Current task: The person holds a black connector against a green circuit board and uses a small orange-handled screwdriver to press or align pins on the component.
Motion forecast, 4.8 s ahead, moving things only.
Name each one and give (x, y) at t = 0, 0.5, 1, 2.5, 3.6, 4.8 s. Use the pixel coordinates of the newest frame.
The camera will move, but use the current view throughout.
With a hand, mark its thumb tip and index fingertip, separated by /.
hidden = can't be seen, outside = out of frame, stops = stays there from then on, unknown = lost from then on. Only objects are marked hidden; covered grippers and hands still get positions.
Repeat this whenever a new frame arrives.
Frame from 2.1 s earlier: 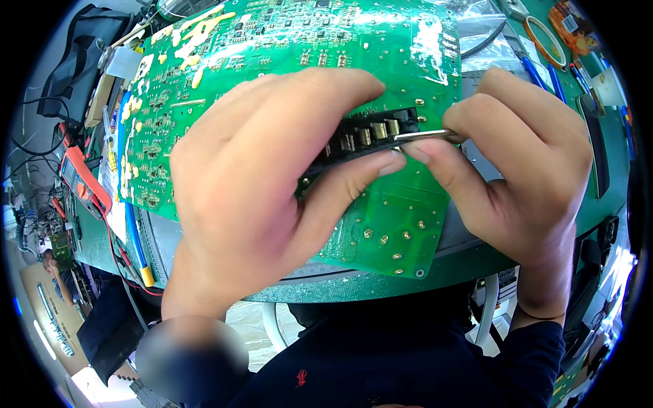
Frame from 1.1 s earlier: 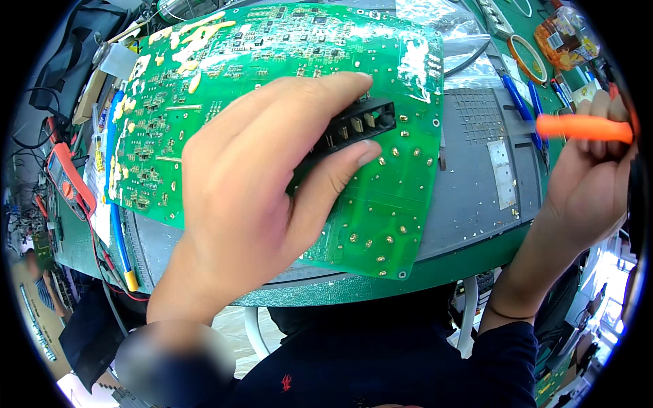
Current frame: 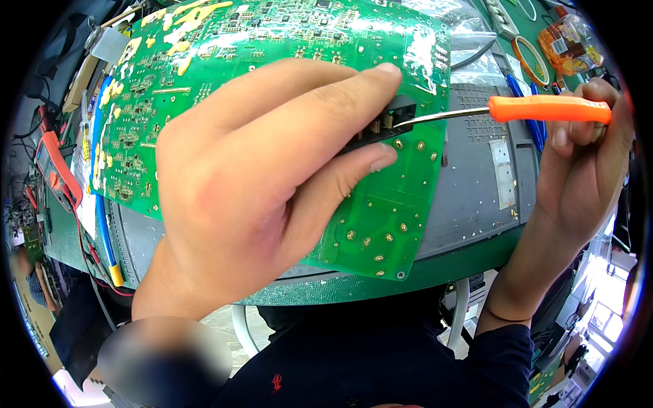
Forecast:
black connector block: (375, 128) (376, 119) (381, 137) (397, 144) (412, 130) (291, 7)
orange-handled screwdriver tool: (549, 108) (555, 115) (559, 119) (568, 134) (554, 122) hidden
left hand: (350, 149)/(380, 75) (347, 143)/(378, 67) (377, 167)/(392, 87) (367, 158)/(392, 65) (369, 163)/(406, 59) (318, 26)/outside

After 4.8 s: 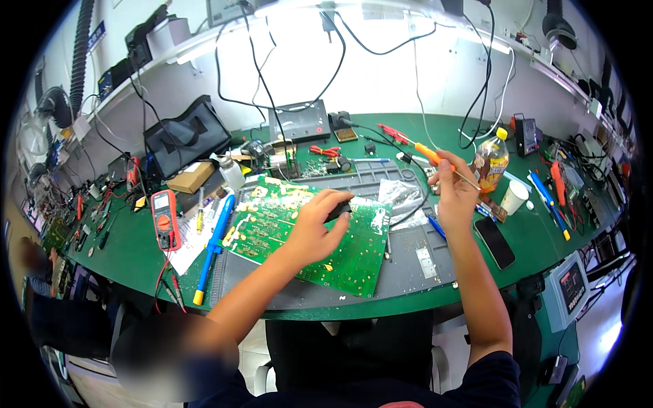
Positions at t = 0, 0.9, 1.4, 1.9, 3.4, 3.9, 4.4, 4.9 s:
black connector block: (339, 210) (368, 208) (369, 210) (368, 206) (369, 204) (356, 204) stops
orange-handled screwdriver tool: (431, 155) (395, 164) (398, 166) (398, 168) (413, 176) (413, 187) (409, 194) (404, 198)
left hand: (344, 215)/(351, 197) (366, 212)/(372, 199) (366, 214)/(372, 204) (367, 211)/(371, 195) (367, 206)/(372, 195) (359, 214)/(365, 190) (355, 214)/(369, 196) (355, 214)/(369, 196)
right hand: (440, 163)/(436, 152) (376, 207)/(392, 160) (384, 200)/(393, 165) (393, 191)/(391, 171) (402, 184)/(407, 178) (409, 180)/(406, 181) (403, 183)/(398, 191) (396, 189)/(393, 195)

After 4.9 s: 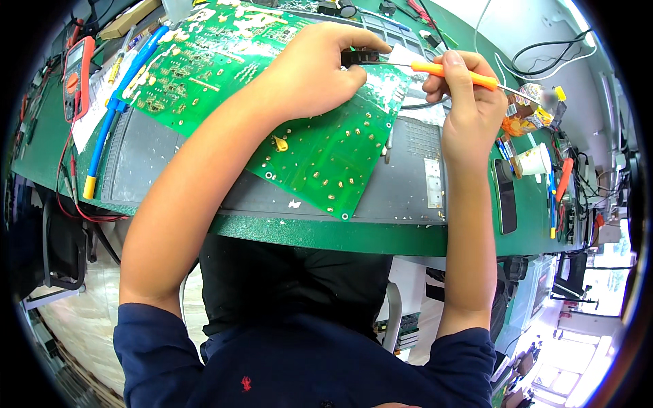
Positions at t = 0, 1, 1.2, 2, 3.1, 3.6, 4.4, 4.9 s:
black connector block: (359, 58) (359, 53) (362, 53) (360, 43) (352, 41) (352, 29) (364, 33) (362, 31)
orange-handled screwdriver tool: (455, 73) (459, 76) (461, 77) (451, 87) (435, 94) (452, 97) stops
left hand: (352, 67)/(384, 49) (372, 69)/(376, 37) (374, 69)/(377, 35) (373, 53)/(376, 32) (367, 50)/(356, 37) (367, 42)/(360, 24) (375, 55)/(374, 12) (375, 51)/(374, 12)
right hand: (451, 53)/(435, 61) (453, 52)/(436, 55) (453, 53)/(437, 54) (451, 58)/(418, 55) (424, 60)/(389, 58) (449, 63)/(403, 62) (480, 74)/(403, 65) (470, 70)/(412, 60)

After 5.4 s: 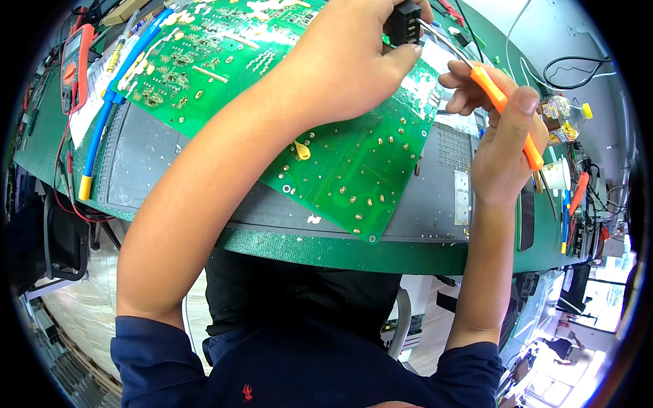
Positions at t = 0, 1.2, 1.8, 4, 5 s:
black connector block: (403, 26) (403, 34) (407, 37) (396, 43) (391, 38)
orange-handled screwdriver tool: (508, 113) (497, 116) (500, 121) (512, 166) (516, 159)
left hand: (417, 49)/(426, 19) (404, 51)/(408, 31) (420, 54)/(427, 17) (414, 72)/(411, 32) (410, 73)/(405, 39)
right hand: (525, 85)/(457, 61) (493, 73)/(443, 72) (504, 76)/(443, 41) (511, 120)/(453, 49) (496, 107)/(436, 55)

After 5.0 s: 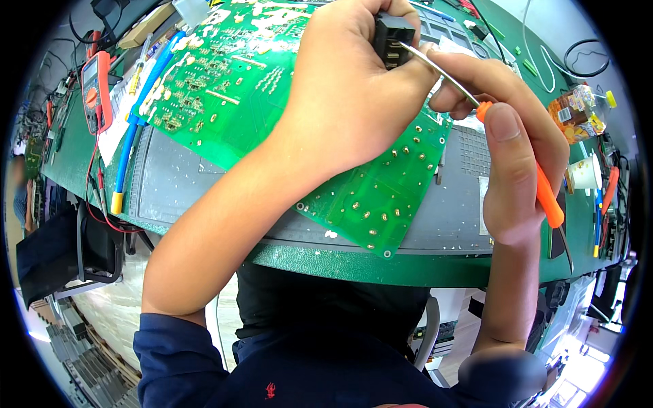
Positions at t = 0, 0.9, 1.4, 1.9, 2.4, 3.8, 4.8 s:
black connector block: (393, 42) (398, 43) (403, 46) (413, 45) (404, 41) (412, 43) (419, 56)
orange-handled screwdriver tool: (531, 168) (536, 144) (540, 142) (545, 138) (532, 154) (541, 125) (539, 122)
left hand: (417, 77)/(408, 41) (418, 79)/(409, 49) (421, 79)/(412, 52) (429, 80)/(419, 56) (427, 81)/(413, 62) (434, 78)/(424, 68) (466, 89)/(432, 79)
right hand: (502, 110)/(436, 56) (518, 86)/(431, 57) (520, 83)/(434, 56) (527, 77)/(440, 52) (517, 93)/(442, 56) (533, 78)/(449, 50) (564, 138)/(498, 75)

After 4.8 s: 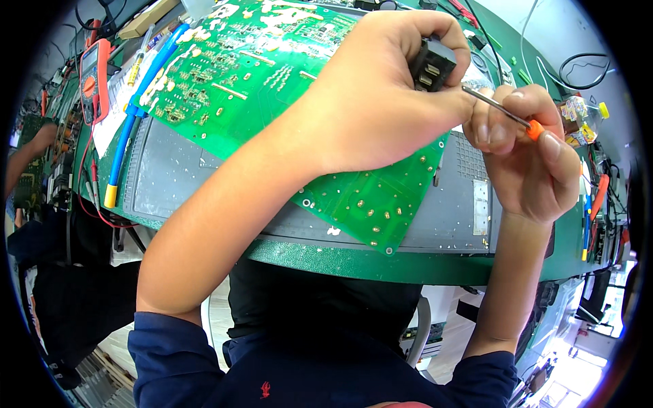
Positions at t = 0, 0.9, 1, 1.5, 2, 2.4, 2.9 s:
black connector block: (432, 65) (435, 69) (434, 69) (437, 72) stops
orange-handled screwdriver tool: (537, 132) (552, 148) (552, 148) (552, 147) (553, 148) (552, 149) (557, 153)
left hand: (472, 98)/(442, 88) (472, 106)/(449, 93) (473, 106)/(452, 91) (476, 110)/(455, 97) (477, 116)/(458, 98) (471, 114)/(453, 97) (473, 118)/(459, 98)
right hand: (558, 147)/(503, 88) (552, 162)/(503, 100) (551, 164)/(503, 102) (549, 162)/(500, 100) (548, 165)/(499, 103) (543, 169)/(499, 105) (546, 177)/(507, 116)

